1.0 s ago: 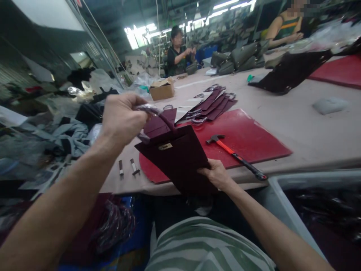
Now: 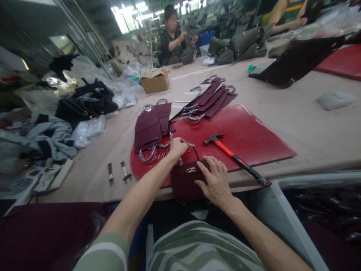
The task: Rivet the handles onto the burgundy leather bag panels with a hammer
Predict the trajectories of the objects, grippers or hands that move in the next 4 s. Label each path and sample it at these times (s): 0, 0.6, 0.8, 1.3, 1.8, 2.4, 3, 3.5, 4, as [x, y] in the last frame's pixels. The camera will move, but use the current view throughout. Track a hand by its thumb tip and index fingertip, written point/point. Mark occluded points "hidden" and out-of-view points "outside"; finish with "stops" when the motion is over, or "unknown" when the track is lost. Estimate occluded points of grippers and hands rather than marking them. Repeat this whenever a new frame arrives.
left hand: [188, 145]/[187, 145] [177, 158]/[176, 151] [180, 185]/[177, 167] [185, 181]/[179, 165] [185, 181]/[180, 166] [183, 185]/[178, 165] [159, 174]/[160, 173] [123, 168]/[120, 175] [128, 173]/[126, 173]
right hand: [199, 178]/[198, 162] [188, 183]/[187, 164] [187, 181]/[187, 164] [189, 179]/[190, 162] [188, 179]/[182, 163] [185, 180]/[178, 163] [183, 179]/[179, 163] [183, 178]/[179, 162] [184, 182]/[179, 164]

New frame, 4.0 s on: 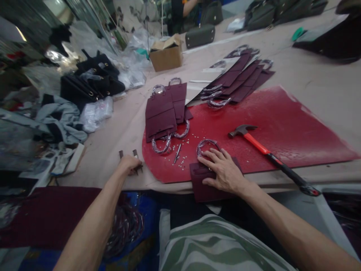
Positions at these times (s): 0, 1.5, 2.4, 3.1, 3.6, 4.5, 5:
claw hammer with orange and black handle: [266, 153] [266, 153] [266, 153] [266, 153] [272, 166] [269, 163] [273, 155]
metal punch with crossbar: [137, 160] [185, 173] [185, 175] [193, 170] [197, 166] [197, 167] [195, 169]
left hand: [141, 162]/[138, 163] [191, 174]/[191, 169] [193, 174]/[193, 171] [197, 173]/[200, 169] stops
right hand: [204, 180]/[199, 159] [204, 181]/[199, 159] [203, 180]/[199, 158] [212, 169]/[208, 155] [259, 163]/[269, 165] [265, 169]/[276, 179] [239, 173]/[237, 153]

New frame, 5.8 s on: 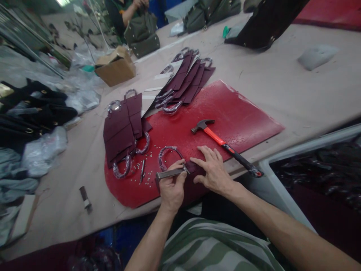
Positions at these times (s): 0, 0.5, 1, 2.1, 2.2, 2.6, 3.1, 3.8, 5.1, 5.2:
claw hammer with orange and black handle: [223, 145] [223, 145] [223, 145] [223, 145] [223, 145] [224, 146] [255, 143] hidden [227, 147] [227, 147]
metal punch with crossbar: [172, 173] [180, 176] [181, 175] [183, 170] [184, 170] [189, 163] [193, 160] [193, 159] [103, 190] [96, 193]
left hand: [184, 171]/[183, 167] [189, 172]/[191, 168] [190, 172]/[192, 168] [190, 170]/[193, 165] [191, 170]/[193, 165] [192, 170]/[196, 164] stops
right hand: [195, 178]/[191, 158] [195, 176]/[191, 158] [195, 177]/[191, 158] [196, 177]/[191, 158] [196, 177]/[191, 158] [224, 150]/[223, 148] [239, 155]/[248, 165] unknown

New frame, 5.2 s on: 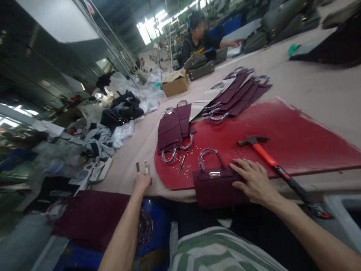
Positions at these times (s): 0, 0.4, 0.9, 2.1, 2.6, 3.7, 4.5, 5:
straight metal punch: [138, 169] [138, 169] [138, 169] [138, 169] [138, 169] [139, 163] [199, 174] [199, 174]
left hand: [149, 172]/[149, 177] [198, 178]/[199, 176] [201, 174]/[201, 176] [216, 188]/[207, 167] [168, 166]/[169, 166] [140, 164]/[140, 163] [206, 175]/[208, 172] [207, 176]/[208, 174]
right hand: [235, 179]/[229, 165] [232, 178]/[229, 166] [228, 172]/[228, 172] [217, 182]/[218, 168] [218, 179]/[219, 167] [216, 184]/[217, 167] stops

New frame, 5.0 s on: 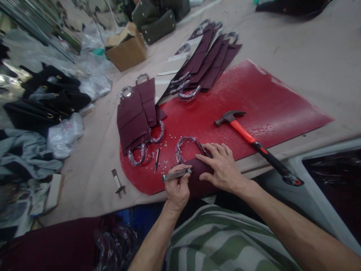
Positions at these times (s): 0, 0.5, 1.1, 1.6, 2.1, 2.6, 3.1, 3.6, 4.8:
claw hammer with orange and black handle: [254, 143] [254, 143] [254, 143] [253, 143] [249, 167] [244, 195] [247, 155] [247, 143] [247, 143]
straight metal punch: [177, 175] [181, 174] [185, 173] [188, 171] [189, 172] [189, 172] [188, 173] [184, 178] [185, 176]
left hand: [187, 172]/[188, 169] [189, 171]/[191, 169] [193, 171]/[195, 167] [193, 171]/[195, 168] [193, 171]/[195, 170] [193, 172]/[196, 171] [193, 172]/[195, 170] [192, 173]/[194, 169] [194, 172]/[194, 167]
right hand: [199, 175]/[196, 155] [199, 174]/[197, 155] [199, 175]/[197, 156] [244, 144]/[244, 139] [235, 154]/[242, 154] [236, 198]/[253, 201] [239, 157]/[251, 171] [203, 173]/[197, 155] [201, 175]/[196, 156]

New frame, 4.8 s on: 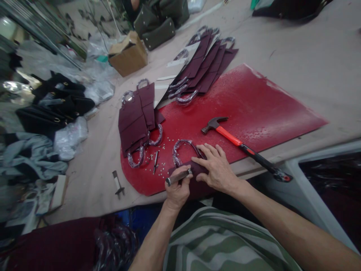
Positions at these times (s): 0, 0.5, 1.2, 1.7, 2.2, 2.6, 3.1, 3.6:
claw hammer with orange and black handle: [241, 145] [241, 145] [244, 147] [282, 164] [263, 183] [236, 146] [237, 143] [237, 143]
straight metal punch: [178, 178] [184, 171] [190, 166] [192, 163] [194, 166] [191, 167] [145, 168] [124, 175]
left hand: [189, 174]/[189, 169] [192, 171]/[193, 167] [193, 171]/[195, 169] [193, 171]/[195, 170] [193, 171]/[196, 170] [193, 172]/[195, 171] [156, 167]/[157, 166] [122, 179]/[124, 183]
right hand: [197, 177]/[192, 159] [197, 176]/[192, 159] [244, 150]/[246, 150] [256, 176]/[266, 182] [248, 188]/[264, 191] [226, 149]/[223, 140] [197, 172]/[191, 156] [196, 170]/[192, 155]

